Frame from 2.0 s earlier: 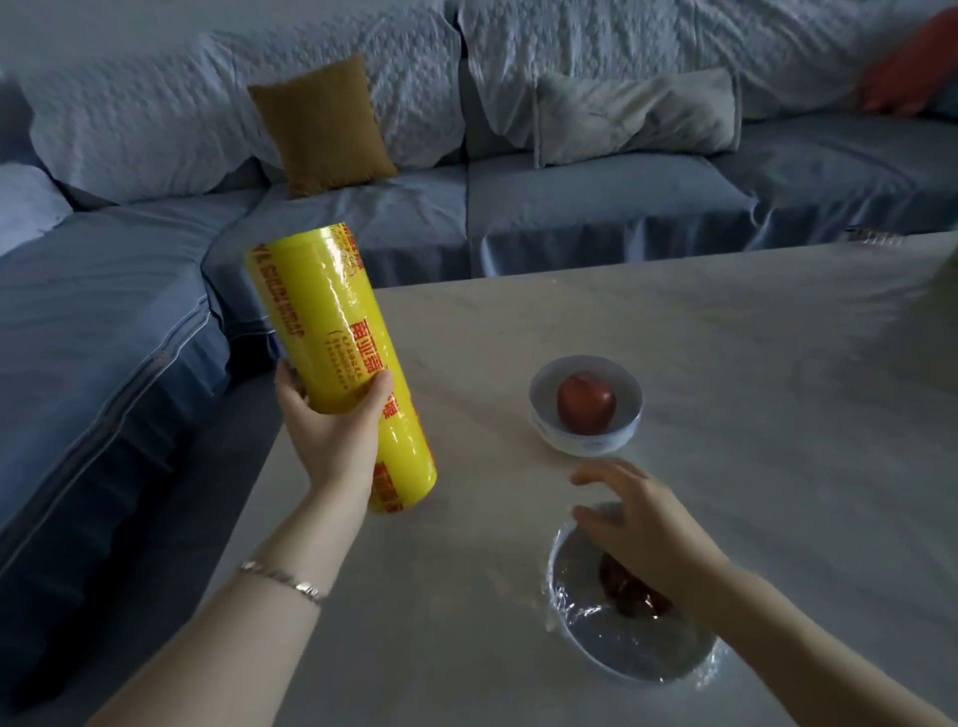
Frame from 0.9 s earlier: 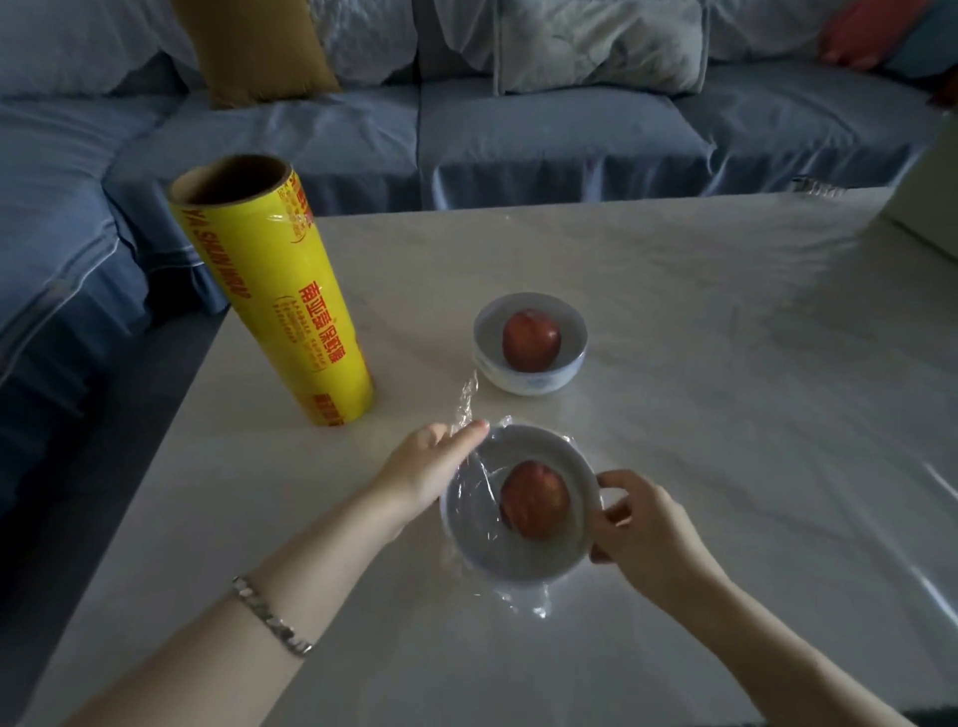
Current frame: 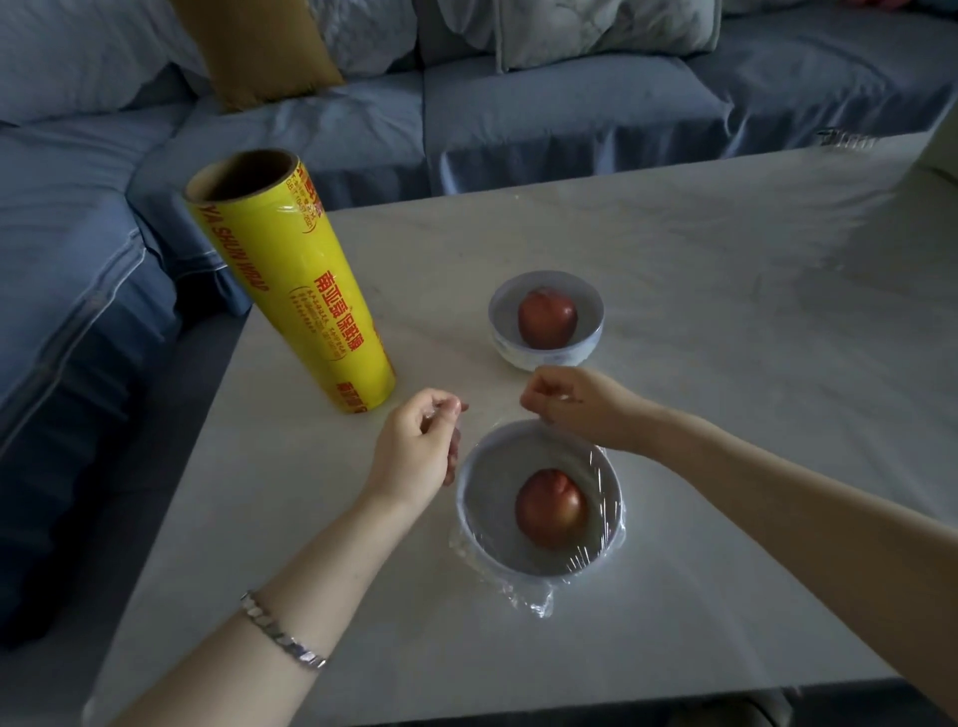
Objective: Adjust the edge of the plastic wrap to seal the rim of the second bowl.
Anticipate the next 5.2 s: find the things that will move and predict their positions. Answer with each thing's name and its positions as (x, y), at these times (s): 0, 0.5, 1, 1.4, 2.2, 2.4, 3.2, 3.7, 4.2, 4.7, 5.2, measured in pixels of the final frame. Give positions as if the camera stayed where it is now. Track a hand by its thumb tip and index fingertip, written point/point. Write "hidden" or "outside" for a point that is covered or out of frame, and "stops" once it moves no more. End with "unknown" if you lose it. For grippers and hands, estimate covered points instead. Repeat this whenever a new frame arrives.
left hand: (450, 396)/(465, 412) (487, 403)/(456, 439) (489, 399)/(445, 383) (539, 415)/(490, 427) (477, 390)/(477, 437) (474, 390)/(467, 438) (468, 426)/(439, 448) (614, 567)/(513, 405) (614, 561)/(526, 407) (628, 518)/(503, 415) (583, 579)/(557, 403)
right hand: (519, 396)/(535, 412) (515, 413)/(572, 410) (521, 396)/(564, 408) (528, 406)/(564, 416) (522, 384)/(563, 411) (520, 379)/(561, 408) (544, 413)/(564, 449) (582, 405)/(591, 425) (614, 392)/(621, 418) (593, 440)/(589, 476) (623, 432)/(614, 454)

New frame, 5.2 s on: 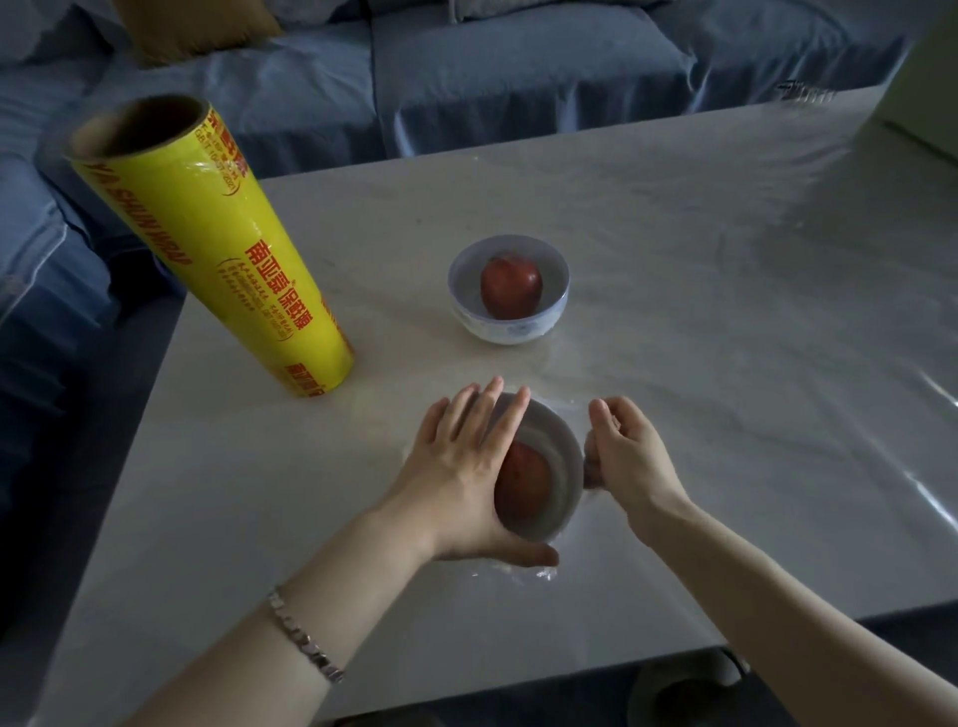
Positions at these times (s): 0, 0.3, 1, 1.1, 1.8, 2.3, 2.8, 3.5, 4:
white bowl with a red fruit: (506, 471) (505, 466) (512, 445) (511, 452) (516, 443) (514, 434) (493, 445) (492, 438) (494, 434)
clear sheet of plastic wrap: (516, 469) (520, 463) (517, 439) (514, 446) (529, 439) (522, 433) (499, 444) (506, 434) (503, 433)
left hand: (554, 554)/(521, 375) (555, 554)/(519, 376) (588, 488)/(465, 369) (564, 527)/(460, 375) (561, 525)/(509, 357) (575, 495)/(482, 356) (536, 533)/(471, 350) (538, 516)/(485, 355) (569, 481)/(451, 361)
right hand: (591, 401)/(582, 424) (607, 369)/(611, 393) (574, 409)/(568, 447) (564, 404)/(564, 438) (617, 358)/(617, 379) (616, 397)/(597, 426) (540, 389)/(547, 422) (594, 356)/(594, 379) (611, 384)/(588, 422)

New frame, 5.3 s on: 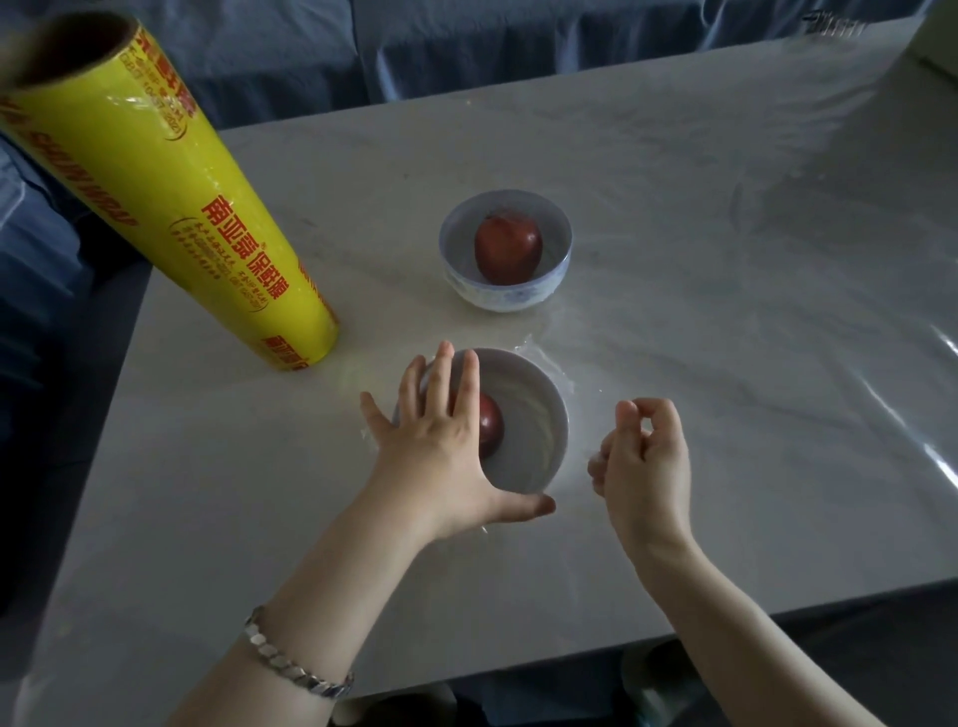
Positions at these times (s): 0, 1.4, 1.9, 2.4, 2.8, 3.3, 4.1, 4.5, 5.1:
white bowl with a red fruit: (491, 426) (519, 525) (526, 537) (523, 541) (514, 530) (477, 523) (539, 536) (535, 537) (528, 534)
clear sheet of plastic wrap: (503, 426) (522, 520) (534, 525) (530, 531) (517, 528) (482, 521) (544, 524) (537, 527) (532, 532)
left hand: (549, 499)/(466, 338) (520, 447)/(497, 440) (530, 477)/(512, 443) (512, 484)/(516, 439) (491, 463)/(499, 434) (459, 431)/(477, 425) (518, 436)/(543, 441) (516, 462)/(540, 419) (496, 455)/(512, 442)
right hand: (625, 399)/(615, 419) (520, 433)/(510, 426) (508, 385)/(524, 406) (505, 430)/(532, 439) (581, 474)/(547, 459) (531, 445)/(530, 467) (536, 358)/(554, 376) (505, 407)/(523, 419) (583, 381)/(564, 391)

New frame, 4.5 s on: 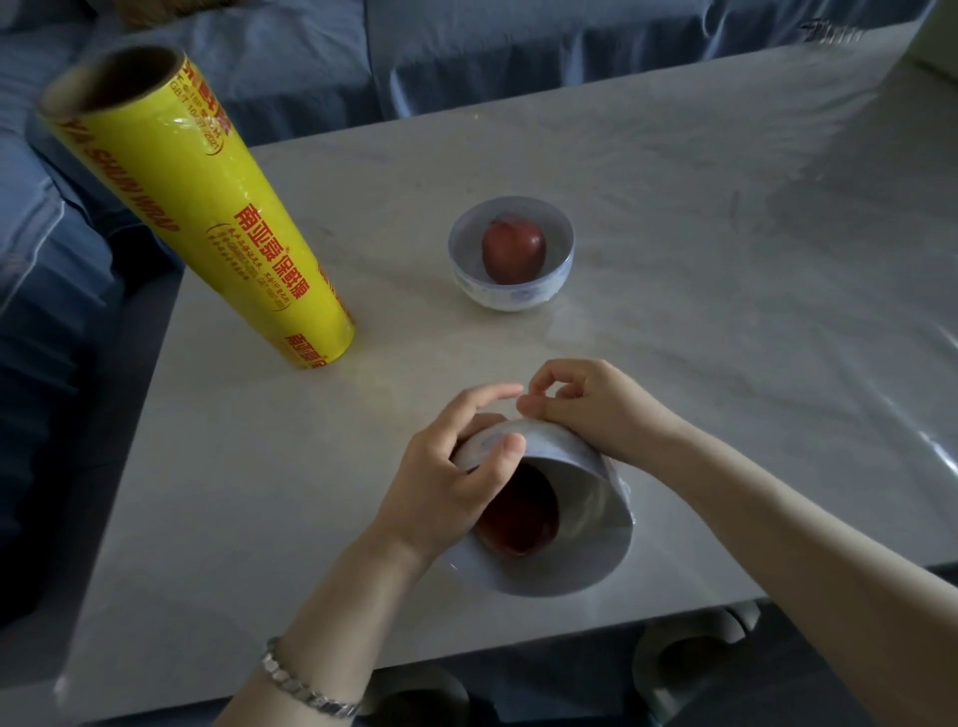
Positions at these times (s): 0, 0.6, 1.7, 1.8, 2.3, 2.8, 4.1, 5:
white bowl with a red fruit: (537, 508) (531, 509) (509, 503) (510, 505) (502, 506) (504, 508) (478, 506) (467, 503)
clear sheet of plastic wrap: (540, 504) (536, 507) (514, 502) (515, 503) (507, 501) (510, 503) (483, 502) (471, 499)
left hand: (519, 440)/(542, 400) (501, 435)/(517, 425) (497, 391)/(490, 421) (513, 402)/(502, 419) (478, 415)/(499, 422) (482, 421)/(506, 421) (467, 404)/(459, 431) (434, 398)/(433, 423)
right hand: (510, 395)/(527, 406) (581, 366)/(564, 375) (525, 406)/(535, 431) (527, 412)/(544, 438) (525, 397)/(531, 404) (507, 406)/(507, 403) (503, 404)/(506, 428) (531, 443)/(538, 454)

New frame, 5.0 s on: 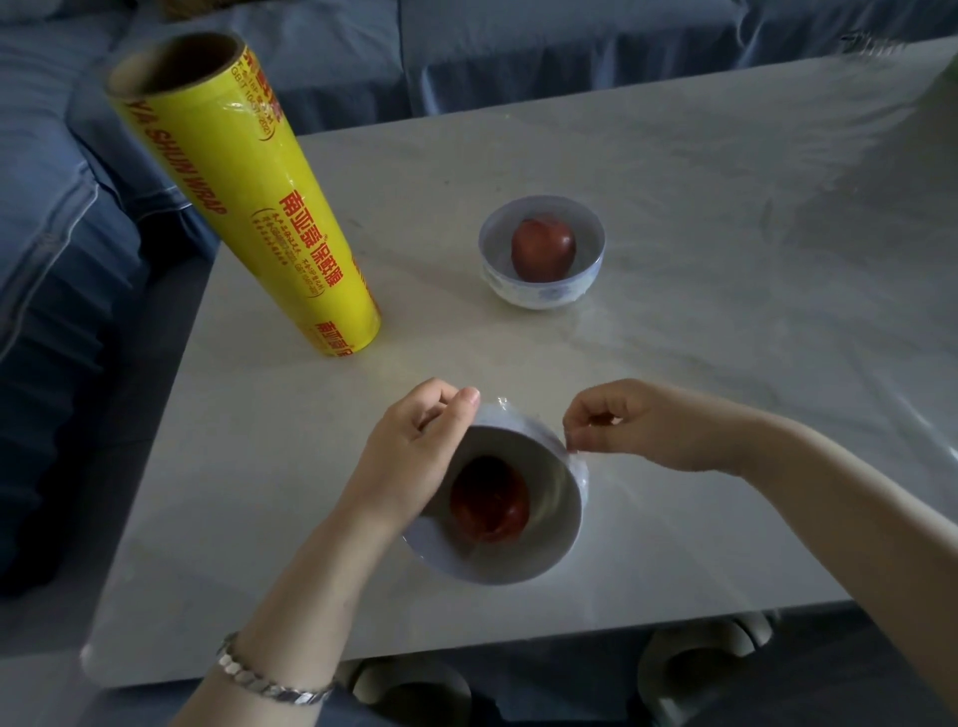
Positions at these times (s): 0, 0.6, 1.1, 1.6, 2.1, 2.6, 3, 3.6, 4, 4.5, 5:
white bowl with a red fruit: (493, 495) (485, 493) (491, 491) (498, 491) (493, 493) (491, 492) (486, 495) (468, 492) (500, 484) (548, 516) (555, 518)
clear sheet of plastic wrap: (497, 492) (491, 489) (495, 486) (501, 486) (496, 491) (492, 492) (488, 495) (473, 490) (504, 482) (555, 512) (564, 513)
left hand: (465, 389)/(460, 415) (440, 388)/(444, 411) (452, 390)/(437, 425) (473, 390)/(457, 424) (462, 397)/(458, 423) (451, 393)/(449, 429) (443, 398)/(450, 428) (496, 370)/(495, 409) (531, 388)/(504, 399) (526, 405)/(516, 464) (552, 405)/(555, 433)
right hand: (558, 440)/(566, 450) (509, 403)/(542, 440) (500, 388)/(503, 404) (492, 378)/(513, 398) (481, 390)/(500, 408) (502, 404)/(478, 402) (467, 406)/(468, 426) (519, 448)/(512, 425) (532, 379)/(538, 398) (562, 401)/(582, 436) (558, 408)/(593, 438)

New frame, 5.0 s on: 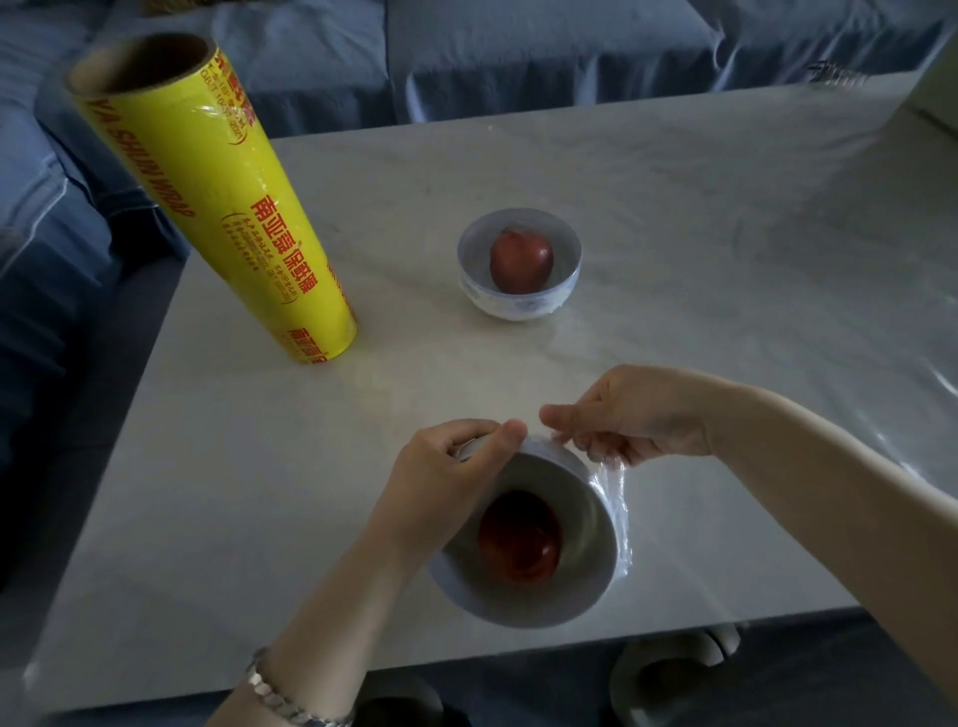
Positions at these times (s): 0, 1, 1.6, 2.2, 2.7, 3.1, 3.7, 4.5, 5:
white bowl with a red fruit: (524, 531) (521, 533) (517, 530) (471, 513) (515, 523) (518, 515) (510, 516) (517, 524) (509, 514)
clear sheet of plastic wrap: (533, 526) (526, 531) (522, 530) (477, 510) (519, 517) (524, 510) (515, 512) (520, 524) (510, 514)
left hand: (523, 417)/(526, 445) (506, 453)/(501, 436) (498, 438)/(496, 424) (506, 412)/(488, 429) (513, 431)/(512, 432) (514, 426)/(515, 430) (506, 428)/(504, 425) (519, 449)/(513, 430) (484, 423)/(497, 430)
right hand: (530, 420)/(563, 450) (504, 439)/(514, 455) (503, 446)/(495, 458) (517, 422)/(516, 451) (528, 369)/(537, 391) (546, 413)/(589, 445) (514, 395)/(521, 405) (580, 396)/(586, 394) (497, 442)/(485, 430)

